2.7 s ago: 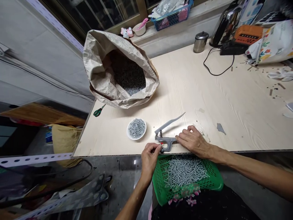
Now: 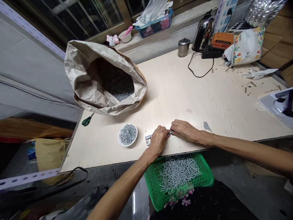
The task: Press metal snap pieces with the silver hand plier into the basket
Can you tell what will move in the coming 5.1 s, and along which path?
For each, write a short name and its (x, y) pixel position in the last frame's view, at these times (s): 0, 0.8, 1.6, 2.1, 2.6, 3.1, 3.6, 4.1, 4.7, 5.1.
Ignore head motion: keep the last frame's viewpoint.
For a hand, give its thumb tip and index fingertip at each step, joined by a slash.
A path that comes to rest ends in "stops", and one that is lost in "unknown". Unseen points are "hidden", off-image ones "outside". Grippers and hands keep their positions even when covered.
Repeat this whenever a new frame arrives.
small metal snap piece: hidden hidden hidden (124, 131) (153, 149) stops
left hand: (169, 134)/(170, 134) (156, 148)/(156, 149) (127, 134)/(127, 135) (127, 134)/(128, 135) (154, 149)/(153, 152) (155, 150)/(154, 153) (155, 151)/(153, 156) unknown
right hand: (171, 132)/(173, 132) (169, 137)/(169, 138) (168, 137)/(169, 139) (168, 137)/(169, 139) (171, 137)/(172, 141) (170, 136)/(172, 140) (171, 137)/(172, 141) (170, 137)/(171, 140) (172, 142)/(161, 122) (172, 140)/(166, 128)

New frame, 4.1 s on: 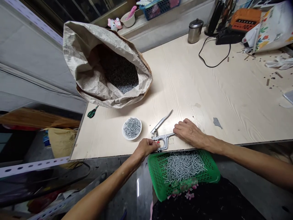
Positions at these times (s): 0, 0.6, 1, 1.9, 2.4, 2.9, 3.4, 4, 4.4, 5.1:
silver hand plier: (163, 136) (164, 136) (164, 136) (162, 140) (162, 140) (162, 130) (161, 131) (160, 130) (161, 130) (154, 131)
right hand: (175, 132)/(177, 135) (178, 137)/(167, 116) (178, 135)/(171, 123) (179, 139)/(175, 130) (171, 118)/(169, 121) (172, 109)/(170, 114) (172, 112)/(168, 113) (172, 128)/(169, 128) (172, 128)/(169, 128) (150, 124)/(144, 121)

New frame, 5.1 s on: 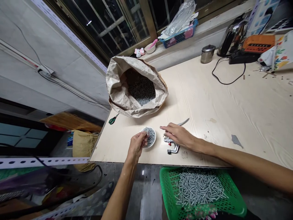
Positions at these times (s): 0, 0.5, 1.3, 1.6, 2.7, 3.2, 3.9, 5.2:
small metal snap piece: (146, 133) (146, 133) (143, 133) (143, 135) (168, 146) (169, 147) (170, 153) hidden
left hand: (148, 131)/(148, 135) (147, 136)/(148, 134) (142, 134)/(144, 131) (143, 136)/(144, 135) (168, 144)/(169, 145) (169, 147)/(169, 148) (172, 153)/(170, 156) (187, 142)/(186, 144)
right hand: (166, 134)/(160, 130) (149, 133)/(147, 134) (141, 136)/(145, 136) (145, 138)/(148, 138) (190, 141)/(191, 146) (193, 143)/(192, 150) (190, 152)/(181, 127) (187, 140)/(191, 142)

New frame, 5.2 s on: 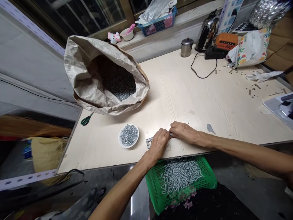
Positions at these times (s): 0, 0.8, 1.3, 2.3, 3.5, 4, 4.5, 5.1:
silver hand plier: (158, 138) (160, 144) (158, 144) (157, 144) (144, 150) (144, 150) (144, 150) (157, 143)
small metal snap piece: hidden hidden hidden (122, 132) (119, 139) (123, 141) (133, 141) (152, 149)
left hand: (170, 136)/(169, 139) (156, 151)/(153, 157) (154, 153)/(154, 159) (122, 132)/(123, 136) (122, 140)/(124, 143) (124, 140)/(128, 140) (135, 143)/(136, 143) (153, 148)/(153, 151)
right hand: (170, 134)/(173, 136) (168, 141)/(170, 143) (166, 141)/(168, 144) (163, 139)/(162, 138) (121, 137)/(120, 137) (124, 131)/(123, 133) (132, 138)/(133, 141) (169, 141)/(170, 142)

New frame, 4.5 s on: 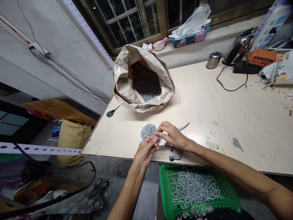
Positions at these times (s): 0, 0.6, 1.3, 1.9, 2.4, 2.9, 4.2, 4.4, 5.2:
silver hand plier: (176, 146) (179, 144) (182, 145) (182, 146) (181, 146) (183, 146) (180, 149) (179, 149) (176, 143)
small metal snap piece: (157, 137) (171, 150) (172, 153) (173, 154) (172, 154) hidden hidden hidden hidden
left hand: (161, 138)/(159, 139) (173, 149)/(171, 152) (175, 152)/(171, 156) (177, 155)/(172, 158) (176, 155)/(171, 157) (179, 149)/(176, 144) (170, 150)/(165, 157) (175, 155)/(167, 161) (164, 150)/(165, 148)
right hand: (156, 134)/(157, 136) (189, 146)/(189, 148) (193, 147)/(192, 152) (191, 150)/(191, 151) (194, 152)/(186, 130) (193, 151)/(187, 134) (191, 152)/(190, 147) (188, 149)/(190, 152) (187, 144)/(187, 146)

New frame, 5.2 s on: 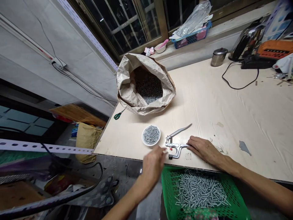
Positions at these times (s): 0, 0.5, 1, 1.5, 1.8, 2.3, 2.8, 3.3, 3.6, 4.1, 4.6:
silver hand plier: (177, 145) (177, 145) (177, 144) (178, 145) (177, 145) (178, 147) (179, 149) (178, 148) (183, 144) (178, 143) (177, 148)
small metal snap piece: hidden hidden (162, 137) (170, 149) (171, 150) (171, 152) (172, 155) (172, 155) hidden hidden hidden
left hand: (164, 152)/(166, 150) (150, 132)/(151, 133) (163, 136)/(161, 135) (172, 148)/(170, 149) (173, 148)/(170, 152) (174, 153)/(170, 156) (174, 156)/(169, 160) (174, 156)/(169, 161) (190, 151)/(188, 139) (193, 143)/(191, 144) (171, 151)/(166, 157)
right hand: (188, 146)/(189, 148) (188, 145)/(188, 147) (173, 140)/(169, 134) (194, 148)/(193, 148) (195, 145)/(194, 149) (198, 150)/(197, 154) (194, 154)/(192, 143) (195, 153)/(188, 134) (195, 154)/(190, 138) (191, 141)/(192, 142) (190, 151)/(188, 147)

